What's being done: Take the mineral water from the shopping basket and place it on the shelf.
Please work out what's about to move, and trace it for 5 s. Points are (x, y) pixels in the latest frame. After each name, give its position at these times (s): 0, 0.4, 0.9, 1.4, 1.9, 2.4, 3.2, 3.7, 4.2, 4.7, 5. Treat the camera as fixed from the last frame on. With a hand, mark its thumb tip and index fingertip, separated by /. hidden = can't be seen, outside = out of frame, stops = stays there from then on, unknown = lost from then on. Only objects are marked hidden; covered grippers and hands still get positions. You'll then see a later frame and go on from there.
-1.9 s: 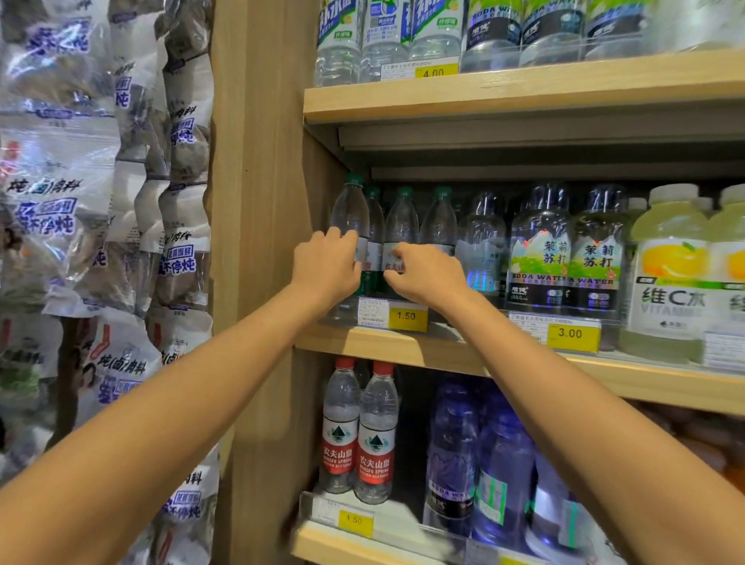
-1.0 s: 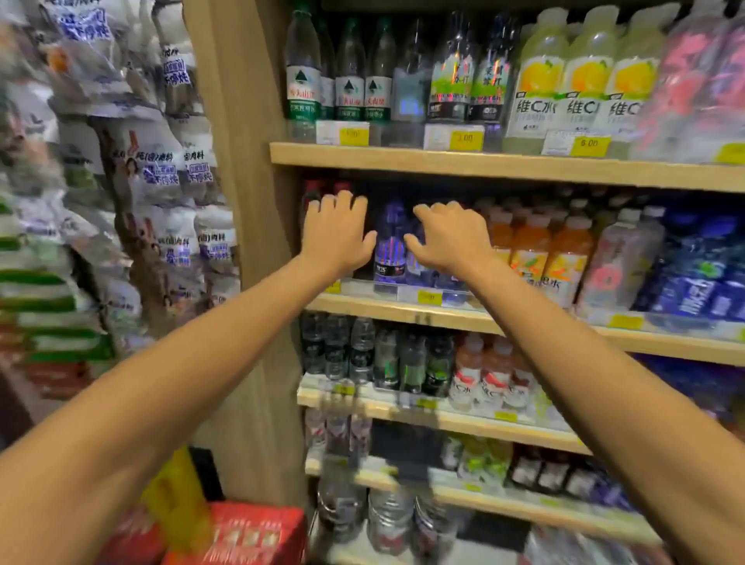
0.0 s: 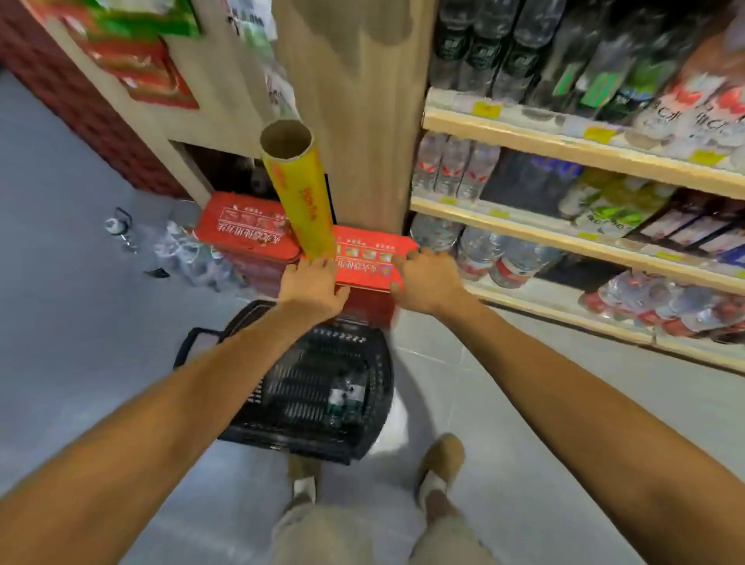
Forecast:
green-label water bottle: (336, 402) (336, 402) (336, 402) (322, 391) (309, 386) (269, 376) (365, 249) outside hidden hidden hidden
green-label water bottle: (355, 398) (355, 398) (355, 398) (354, 390) (345, 391) (333, 383) (469, 264) outside hidden hidden hidden
left hand: (347, 284)/(331, 262) (296, 362)/(295, 346) (324, 399)/(323, 384) (330, 395)/(317, 382) (317, 390)/(303, 377) (279, 383)/(268, 367) (381, 264)/(381, 226) outside unknown
right hand: (392, 279)/(398, 258) (316, 350)/(324, 339) (339, 400)/(346, 384) (345, 393)/(363, 383) (332, 390)/(354, 385) (314, 384)/(343, 378) (443, 278)/(480, 255) outside unknown

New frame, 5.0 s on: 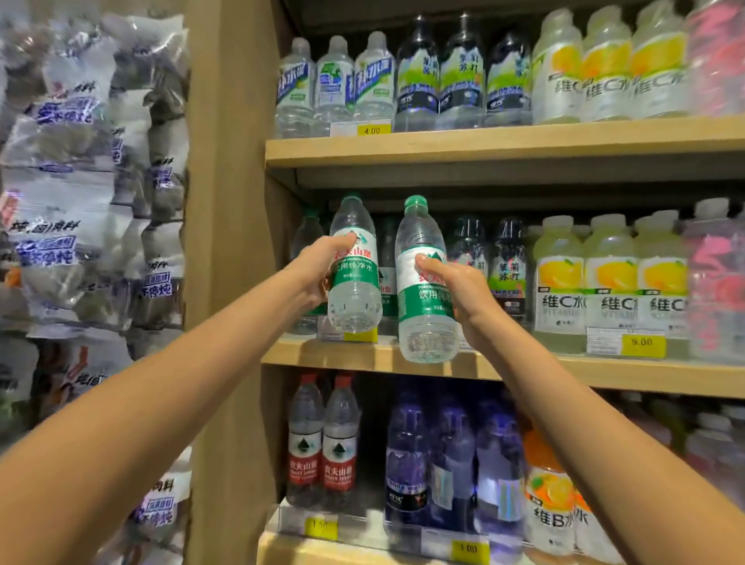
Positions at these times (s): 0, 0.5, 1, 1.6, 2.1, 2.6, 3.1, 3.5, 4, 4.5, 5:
green-label water bottle: (354, 266) (355, 246) (356, 258) (355, 263) (351, 264) (337, 264) stops
green-label water bottle: (424, 280) (418, 288) (418, 285) (421, 287) (420, 288) (419, 287) (419, 287) (419, 288) (416, 282) (396, 256) (381, 249)
left hand: (359, 242)/(359, 253) (364, 242)/(352, 240) (363, 265)/(352, 261) (361, 272)/(354, 263) (371, 303)/(336, 283) (356, 299)/(322, 280) (357, 300)/(317, 276) (357, 297)/(319, 277) (378, 242)/(374, 250) (394, 222)/(393, 239) (377, 268)/(363, 249)
right hand: (412, 261)/(412, 270) (407, 275)/(410, 280) (411, 271)/(410, 276) (413, 275)/(412, 278) (412, 275)/(412, 277) (412, 276)/(411, 278) (411, 275)/(410, 277) (411, 276)/(412, 278) (407, 269)/(407, 270) (394, 263)/(392, 261) (378, 273)/(392, 257)

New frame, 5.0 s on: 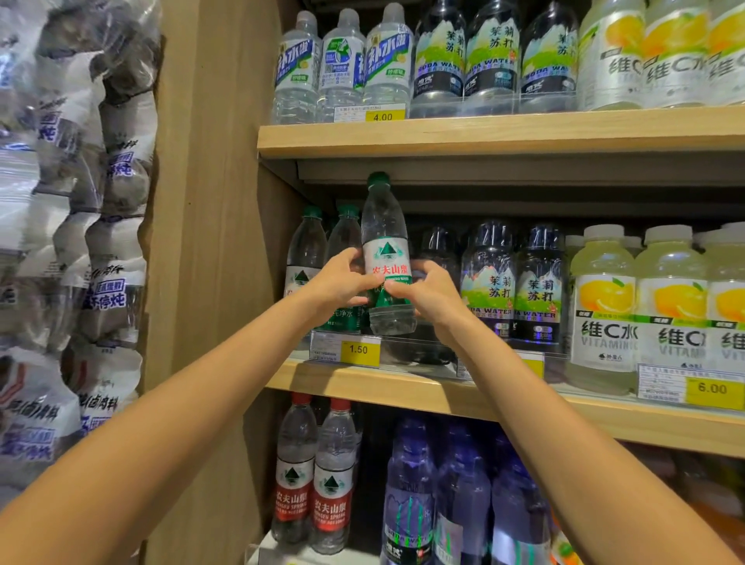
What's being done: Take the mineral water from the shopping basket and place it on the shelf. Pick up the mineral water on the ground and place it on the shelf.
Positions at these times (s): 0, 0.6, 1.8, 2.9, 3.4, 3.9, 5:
green-label water bottle: (388, 256) (386, 272) (384, 275) (378, 300) (378, 300) hidden hidden
left hand: (383, 278)/(369, 255) (381, 306)/(378, 275) (373, 313)/(363, 294) (361, 397)/(336, 352) outside unknown
right hand: (383, 285)/(402, 265) (379, 316)/(393, 303) (392, 320)/(400, 304) (397, 392)/(418, 370) outside unknown

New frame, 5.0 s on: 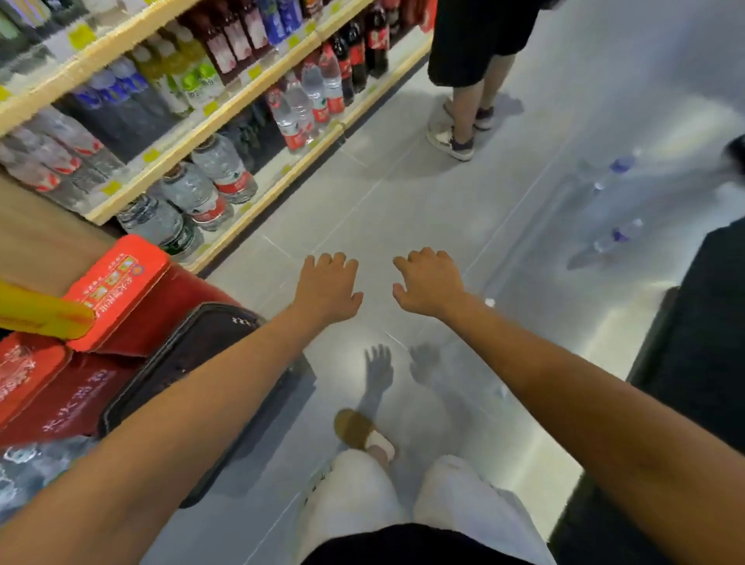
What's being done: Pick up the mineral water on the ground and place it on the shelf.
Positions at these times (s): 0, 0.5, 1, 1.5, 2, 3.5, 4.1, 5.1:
blue-label water bottle: (489, 305) (489, 305) (489, 305) (489, 305) (489, 305) (432, 264) (285, 142) (166, 106)
blue-label water bottle: hidden (522, 390) (522, 390) (522, 390) (515, 374) (474, 277) (321, 130) (180, 85)
left hand: (361, 289)/(350, 258) (551, 363)/(549, 333) (536, 385)/(541, 366) (498, 387)/(504, 375) (486, 350)/(484, 342) (434, 258)/(425, 250) (278, 122)/(273, 127) (161, 95)/(152, 98)
right hand: (393, 281)/(399, 260) (606, 374)/(610, 359) (560, 406)/(567, 400) (515, 400)/(533, 406) (507, 367)/(521, 371) (471, 269)/(472, 268) (301, 114)/(310, 119) (167, 86)/(166, 86)

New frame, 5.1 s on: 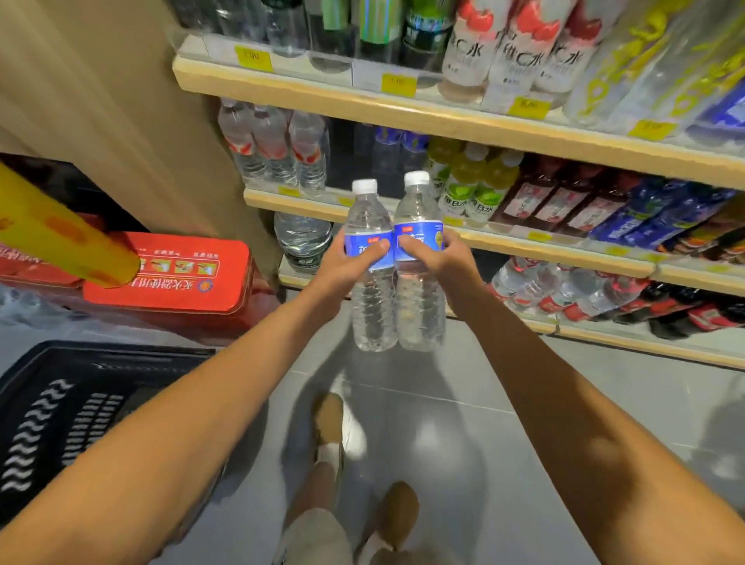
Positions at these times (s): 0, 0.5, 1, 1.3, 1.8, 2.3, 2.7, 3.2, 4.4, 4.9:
blue-label water bottle: (371, 266) (358, 191) (355, 149) (355, 146) (358, 153) (359, 146) (361, 135) stops
blue-label water bottle: (419, 262) (391, 201) (391, 186) (392, 188) (390, 187) (387, 195) (392, 196) (391, 196) (404, 164) (408, 156)
left hand: (386, 246)/(377, 233) (369, 173)/(360, 182) (360, 138)/(342, 126) (363, 142)/(348, 123) (363, 159)/(348, 140) (363, 176)/(352, 180) (366, 166)/(347, 143) (367, 164)/(361, 172) (400, 176)/(397, 160) (395, 176)/(396, 152)
right hand: (403, 247)/(405, 242) (382, 187)/(390, 187) (383, 168)/(392, 177) (386, 174)/(394, 178) (389, 177)/(395, 179) (385, 186)/(387, 183) (391, 186)/(393, 183) (390, 188)/(391, 185) (395, 182)/(399, 177) (398, 175)/(408, 172)

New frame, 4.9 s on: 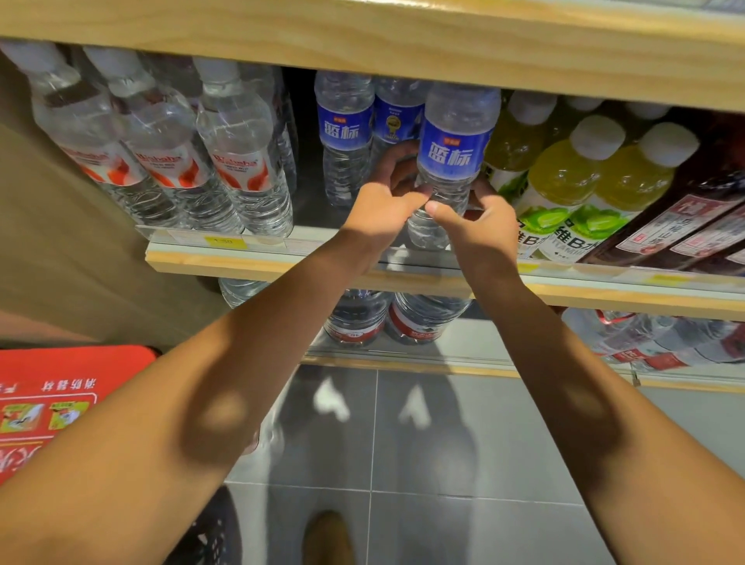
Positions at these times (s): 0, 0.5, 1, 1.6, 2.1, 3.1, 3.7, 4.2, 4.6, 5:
left hand: (422, 199)/(420, 154) (435, 220)/(424, 184) (426, 211)/(417, 177) (422, 254)/(401, 223) (476, 439)/(443, 384) outside unknown
right hand: (430, 198)/(446, 190) (437, 212)/(459, 212) (453, 225)/(463, 203) (445, 264)/(452, 228) (533, 432)/(552, 390) outside unknown

